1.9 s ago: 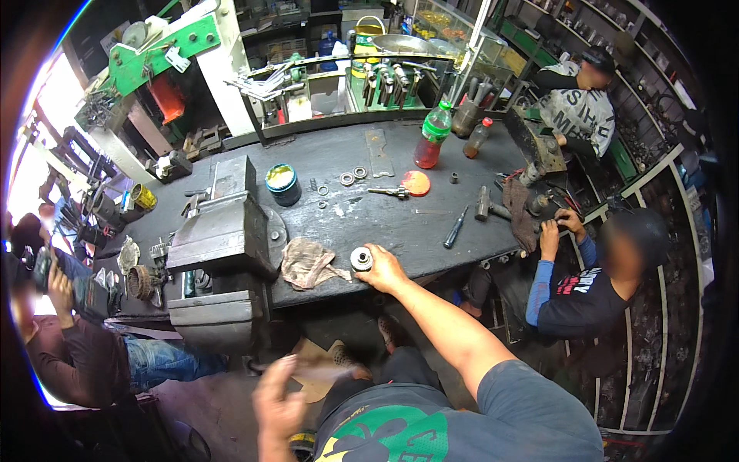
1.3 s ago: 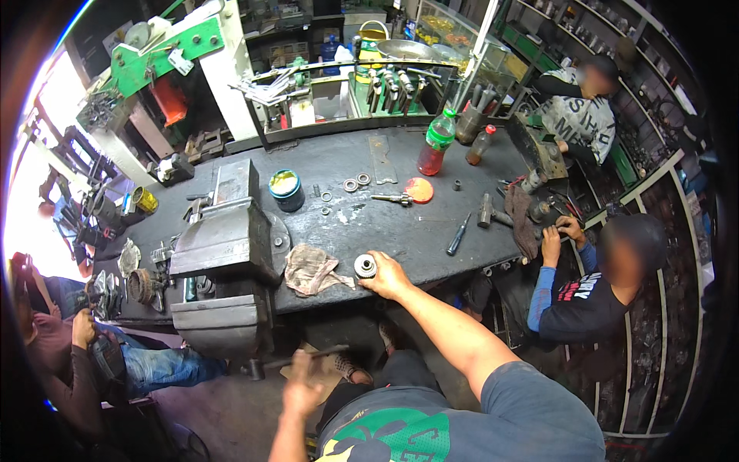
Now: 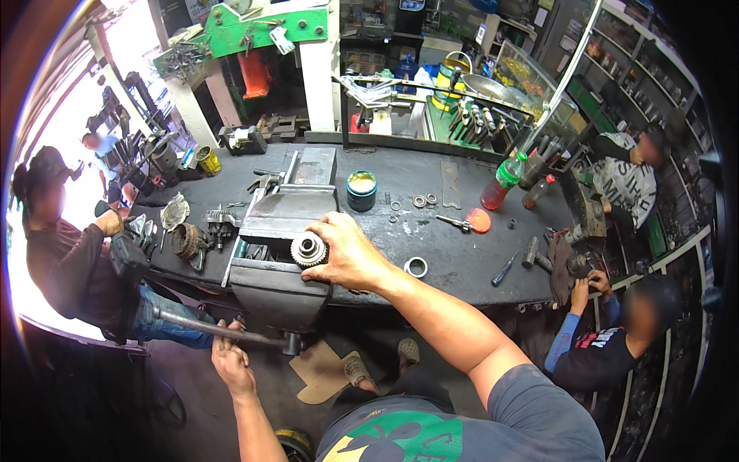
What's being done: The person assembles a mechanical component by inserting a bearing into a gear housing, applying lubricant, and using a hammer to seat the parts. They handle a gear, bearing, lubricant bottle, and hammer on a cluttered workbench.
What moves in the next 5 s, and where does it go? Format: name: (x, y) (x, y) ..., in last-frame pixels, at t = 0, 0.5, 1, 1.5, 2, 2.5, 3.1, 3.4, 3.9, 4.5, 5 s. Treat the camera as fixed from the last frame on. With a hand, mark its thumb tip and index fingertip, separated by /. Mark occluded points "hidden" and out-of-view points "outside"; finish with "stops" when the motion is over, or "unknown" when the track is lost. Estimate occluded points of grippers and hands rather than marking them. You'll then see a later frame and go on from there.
steel bench vise handle: (222, 331) (230, 331) (251, 334) (306, 343) (358, 343) (356, 349) (326, 338) (330, 343) (333, 334) (328, 336) (324, 338)
dark-handled screwdriver with metal cap: (503, 270) (503, 270) (503, 270) (503, 270) (503, 270) (503, 270) (503, 270) (503, 270) (503, 270) (417, 285) (255, 225)
left hand: (247, 349)/(233, 322) (248, 340)/(236, 319) (285, 349)/(278, 329) (334, 366)/(331, 340) (354, 374)/(354, 335) (344, 373)/(346, 336) (340, 350)/(341, 332) (349, 346)/(338, 344) (354, 350)/(347, 332) (444, 288)/(435, 254) (219, 233)/(268, 200)
right hand: (308, 276)/(310, 230) (310, 278)/(312, 226) (306, 275)/(306, 225) (310, 273)/(308, 226) (313, 277)/(308, 227) (311, 276)/(306, 229) (299, 276)/(297, 228) (300, 277)/(299, 227) (473, 283)/(464, 266) (440, 286)/(437, 264) (537, 265)/(541, 248)

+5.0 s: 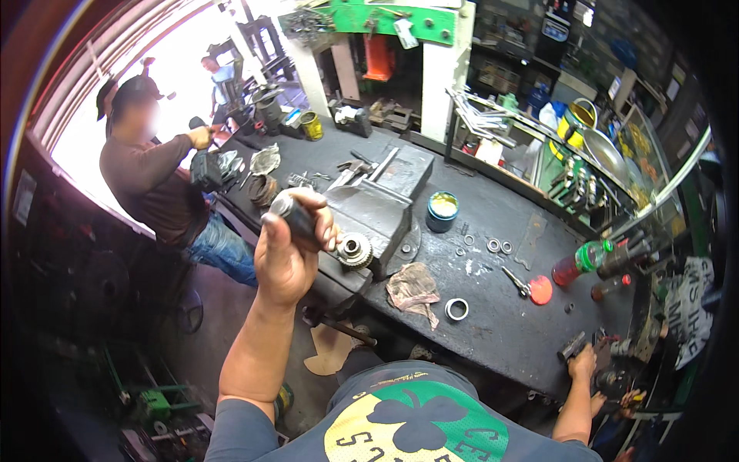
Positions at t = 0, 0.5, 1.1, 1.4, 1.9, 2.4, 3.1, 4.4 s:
dark-handled screwdriver with metal cap: (300, 222) (328, 215) (392, 211) (416, 233) hidden hidden (361, 224) hidden
short steel sledge hammer: (574, 348) (566, 302) (479, 271) (429, 189) (368, 159) (368, 152) (332, 170) (339, 184)
left hand: (260, 221)/(324, 202) (287, 207)/(347, 200) (341, 202)/(390, 211) (383, 238)/(403, 229) (394, 234)/(406, 230) (392, 240)/(408, 236) (326, 229)/(356, 220) (364, 252)/(397, 239)
right hand: (573, 360)/(585, 345) (558, 319)/(569, 307) (451, 303)/(463, 269) (393, 245)/(415, 198) (369, 205)/(387, 171) (353, 212)/(378, 173) (325, 229)/(336, 195) (342, 241)/(361, 211)

